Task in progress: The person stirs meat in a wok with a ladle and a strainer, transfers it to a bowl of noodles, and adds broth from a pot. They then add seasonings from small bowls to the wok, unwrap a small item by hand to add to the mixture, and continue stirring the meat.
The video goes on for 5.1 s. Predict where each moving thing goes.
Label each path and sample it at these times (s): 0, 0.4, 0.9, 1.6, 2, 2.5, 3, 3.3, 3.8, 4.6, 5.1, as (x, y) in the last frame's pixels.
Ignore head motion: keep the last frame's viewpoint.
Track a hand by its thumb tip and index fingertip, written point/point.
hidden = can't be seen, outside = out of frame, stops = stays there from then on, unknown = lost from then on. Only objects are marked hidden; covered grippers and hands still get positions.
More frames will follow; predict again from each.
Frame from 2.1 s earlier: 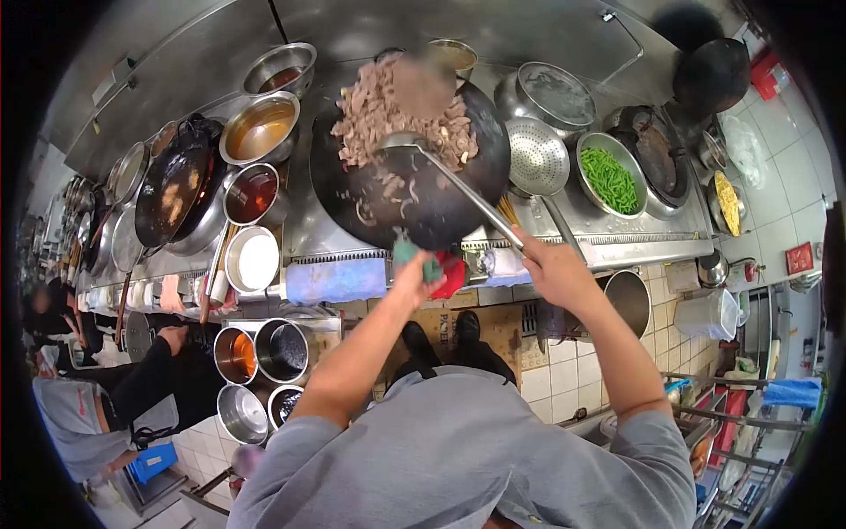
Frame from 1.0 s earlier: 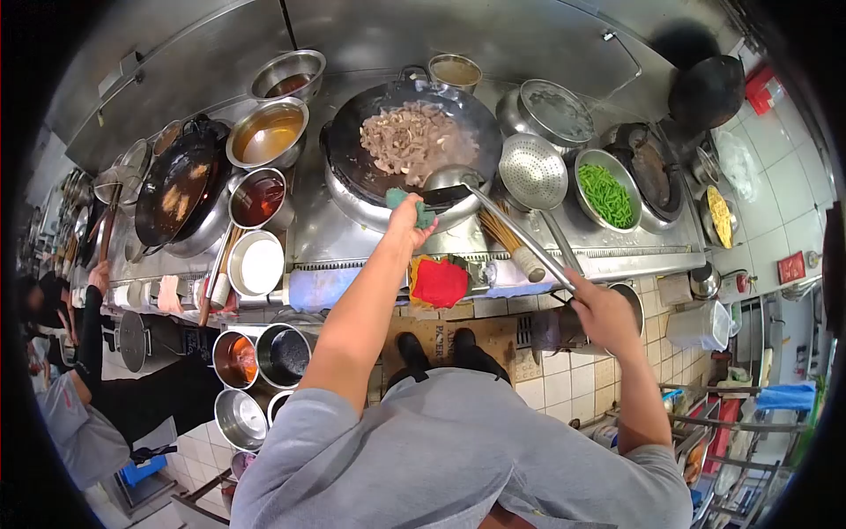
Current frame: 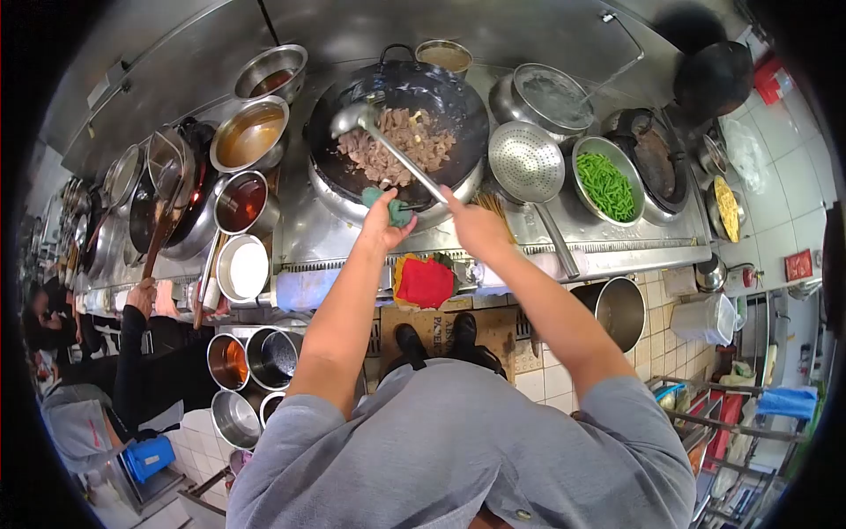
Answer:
black wok with sliced meat: (398, 135) (398, 140) (400, 175) (398, 136) stops
long steel ladle with wooden grip: (394, 152) (459, 193) (440, 186) (467, 188) (443, 155) (465, 152) (582, 210) (626, 248) (619, 307) (369, 472) (346, 469)
green cloth: (387, 206) (395, 209) (410, 275) (388, 207) (435, 272) (422, 276) stops
left hand: (397, 192)/(400, 196) (405, 200)/(407, 204) (422, 266)/(423, 266) (391, 190)/(399, 199) (437, 289)/(421, 253) (466, 341)/(471, 315) (473, 328)/(467, 300) (476, 324)/(470, 311) (438, 418)/(432, 407) (426, 454)/(421, 451) (406, 471)/(405, 467)
right hand: (460, 220)/(448, 190) (538, 310)/(534, 266) (518, 265)/(506, 237) (532, 266)/(525, 235) (451, 215)/(458, 201) (492, 232)/(495, 208) (602, 319)/(583, 300) (636, 353)/(625, 332) (627, 385)/(618, 367) (477, 484)/(454, 462) (435, 485)/(413, 464)

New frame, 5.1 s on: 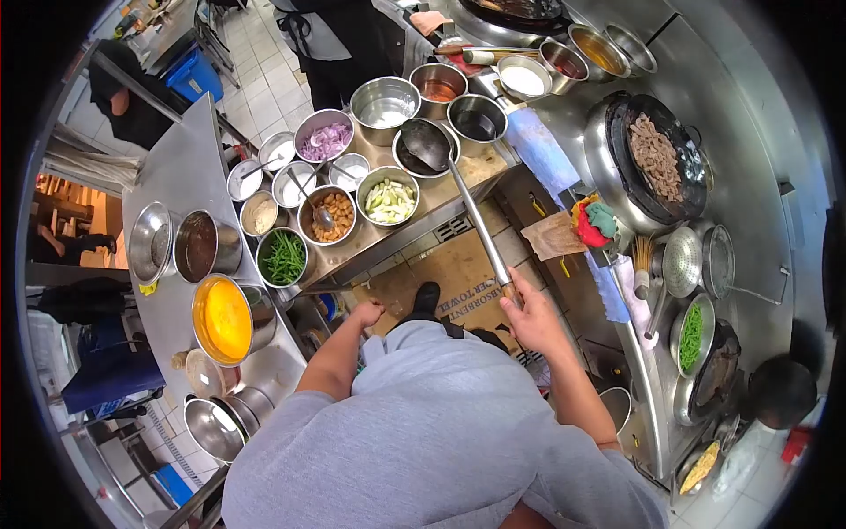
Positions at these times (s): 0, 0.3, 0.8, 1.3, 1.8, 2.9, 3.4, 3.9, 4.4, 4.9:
long steel ladle with wooden grip: (468, 205) (462, 207) (504, 212) (698, 198) (692, 210) (595, 424) (604, 425) (682, 400) (715, 229) (690, 200)
left hand: (383, 308)/(381, 307) (389, 292)/(387, 290) (399, 292)/(397, 290) (435, 266)/(434, 262) (497, 274)/(494, 269) (656, 193)/(653, 190) (653, 190)/(653, 190) (656, 196)/(656, 195) (656, 193)/(656, 193) (655, 191)/(653, 189)
right hand: (503, 303)/(508, 271) (489, 305)/(492, 277) (548, 304)/(524, 284) (679, 269)/(682, 259) (674, 251)/(678, 243) (581, 414)/(577, 413) (582, 438)/(583, 436) (661, 431)/(662, 429) (709, 271)/(708, 260) (668, 229)/(673, 229)

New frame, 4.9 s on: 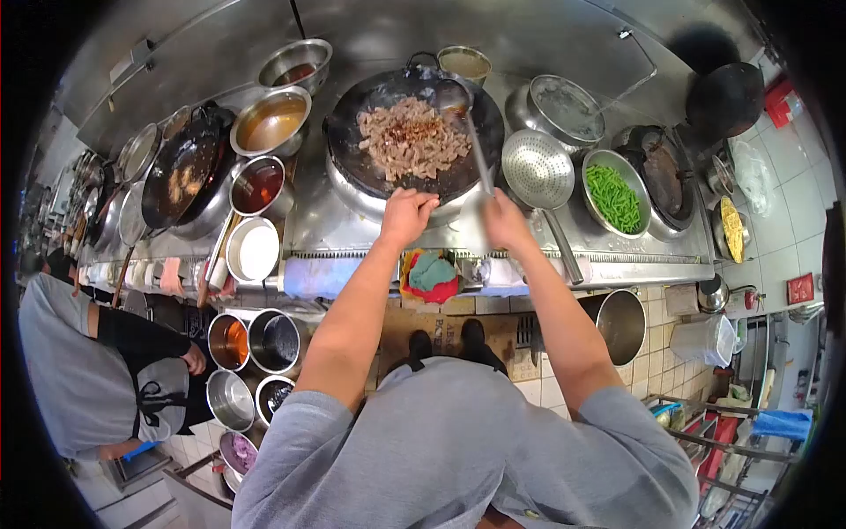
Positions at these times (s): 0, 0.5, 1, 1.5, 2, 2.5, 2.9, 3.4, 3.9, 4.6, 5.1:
black wok with sliced meat: (414, 135) (415, 140) (418, 139) (414, 137) (414, 134) (416, 134) (420, 139) (430, 134) stops
long steel ladle with wooden grip: (476, 148) (473, 142) (429, 172) (489, 174) (471, 153) (479, 153) (481, 156) (600, 241) (637, 364) (626, 362) (671, 350)
left hand: (435, 203)/(433, 199) (435, 200)/(432, 199) (433, 202)/(429, 199) (437, 203)/(430, 200) (435, 200)/(424, 200) (436, 198)/(425, 201) (441, 198)/(429, 204) (434, 195)/(422, 202) (415, 191)/(403, 182) (433, 192)/(424, 199) (437, 200)/(438, 198)
right hand: (487, 210)/(493, 194) (507, 199)/(506, 180) (496, 236)/(477, 204) (551, 234)/(543, 206) (514, 215)/(515, 190) (518, 217)/(518, 191) (499, 244)/(496, 220) (598, 322)/(586, 303) (624, 395)/(625, 392) (624, 392)/(621, 390) (670, 405)/(671, 397)

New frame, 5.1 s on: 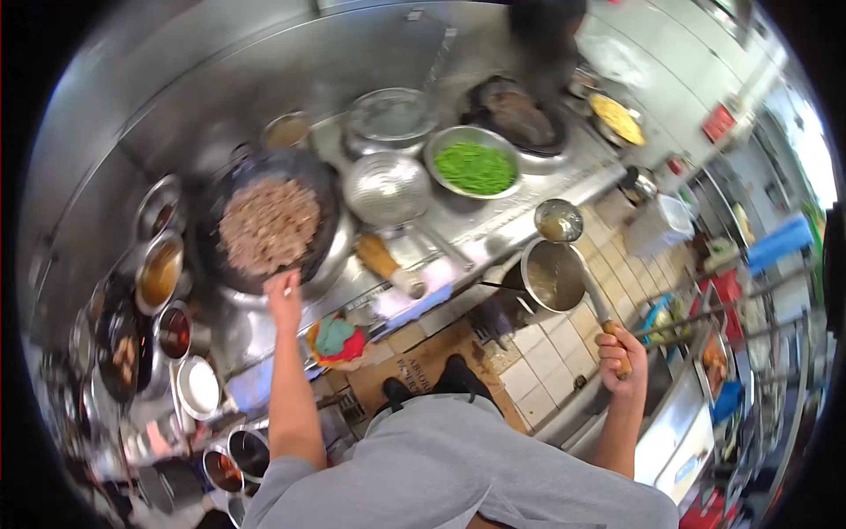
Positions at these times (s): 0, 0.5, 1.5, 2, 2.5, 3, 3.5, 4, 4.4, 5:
long steel ladle with wooden grip: (587, 278) (374, 231) (302, 240) (307, 241) (303, 252) (289, 234) (256, 249) (323, 249) (306, 234) (527, 245)
right hand: (622, 329)/(616, 322) (464, 261)/(443, 262) (398, 252)/(362, 238) (392, 273)/(369, 253) (382, 284)/(363, 258) (334, 269)/(332, 250) (314, 283)/(294, 257) (411, 281)/(384, 255) (366, 299)/(360, 271) (554, 337)/(549, 318)

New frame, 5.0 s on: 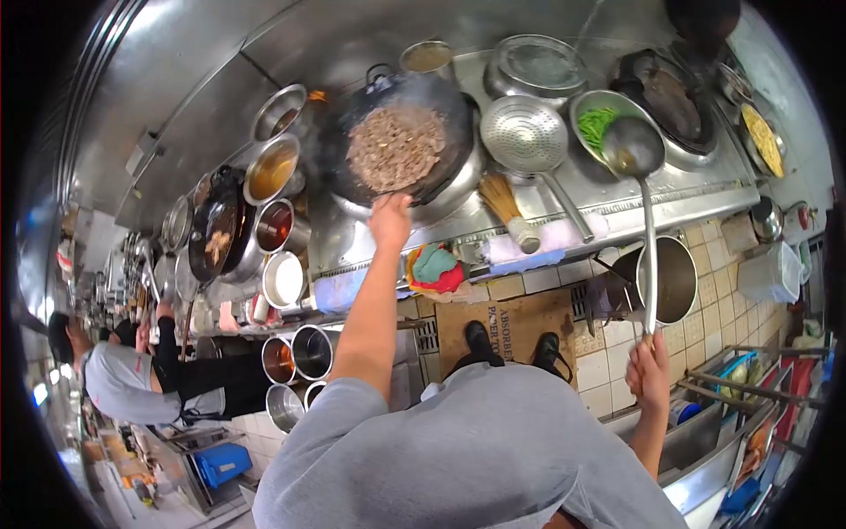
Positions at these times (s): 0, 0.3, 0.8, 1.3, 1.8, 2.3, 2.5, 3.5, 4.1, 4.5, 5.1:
long steel ladle with wooden grip: (649, 238) (684, 336) (652, 307) (699, 319) (670, 240) (446, 147) (446, 134) (455, 128) (364, 353) (333, 525) outside
small metal seasoning spoon: hidden hidden hidden hidden hidden hidden hidden hidden hidden outside (311, 507)
left hand: (407, 200)/(405, 199) (392, 203)/(395, 199) (382, 191)/(374, 190) (398, 197)/(398, 192) (408, 201)/(410, 195) (414, 339)/(416, 329) (426, 356)/(429, 348) (484, 436)/(485, 433) (423, 472)/(429, 461) (336, 524)/(328, 515) outside
right hand: (641, 346)/(644, 324) (672, 394)/(683, 379) (652, 310)/(651, 313) (703, 363)/(700, 364) (704, 325)/(683, 306) (495, 173)/(489, 169) (464, 189)/(474, 170) (504, 159)/(489, 148) (452, 376)/(441, 379) (365, 518)/(374, 515) (313, 498)/(313, 496)

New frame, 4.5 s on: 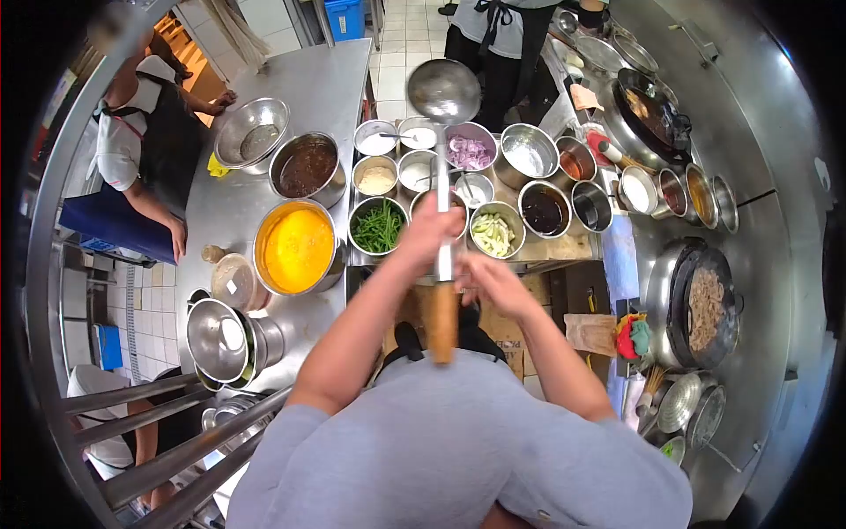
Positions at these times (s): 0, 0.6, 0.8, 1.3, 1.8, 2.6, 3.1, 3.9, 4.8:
long steel ladle with wooden grip: (443, 198) (371, 244) (382, 237) (375, 209) (382, 208) (386, 190) (373, 198) (381, 248) (385, 238)
small metal seasoning spoon: (428, 176) (424, 151) (443, 152) (428, 156) (436, 126) (435, 129) (435, 128) (434, 164) (424, 155)
left hand: (459, 211)/(457, 193) (390, 294)/(384, 270) (398, 275)/(390, 256) (385, 233)/(386, 219) (391, 237)/(393, 225) (392, 209)/(394, 196) (386, 214)/(381, 201) (396, 278)/(387, 257) (402, 268)/(394, 247)
right hand: (472, 259)/(458, 264) (426, 154)/(425, 152) (460, 144)/(458, 144) (442, 145)/(441, 146) (449, 114)/(448, 114) (452, 115)/(452, 119) (455, 118)/(450, 121) (449, 153)/(445, 157) (460, 135)/(456, 138)

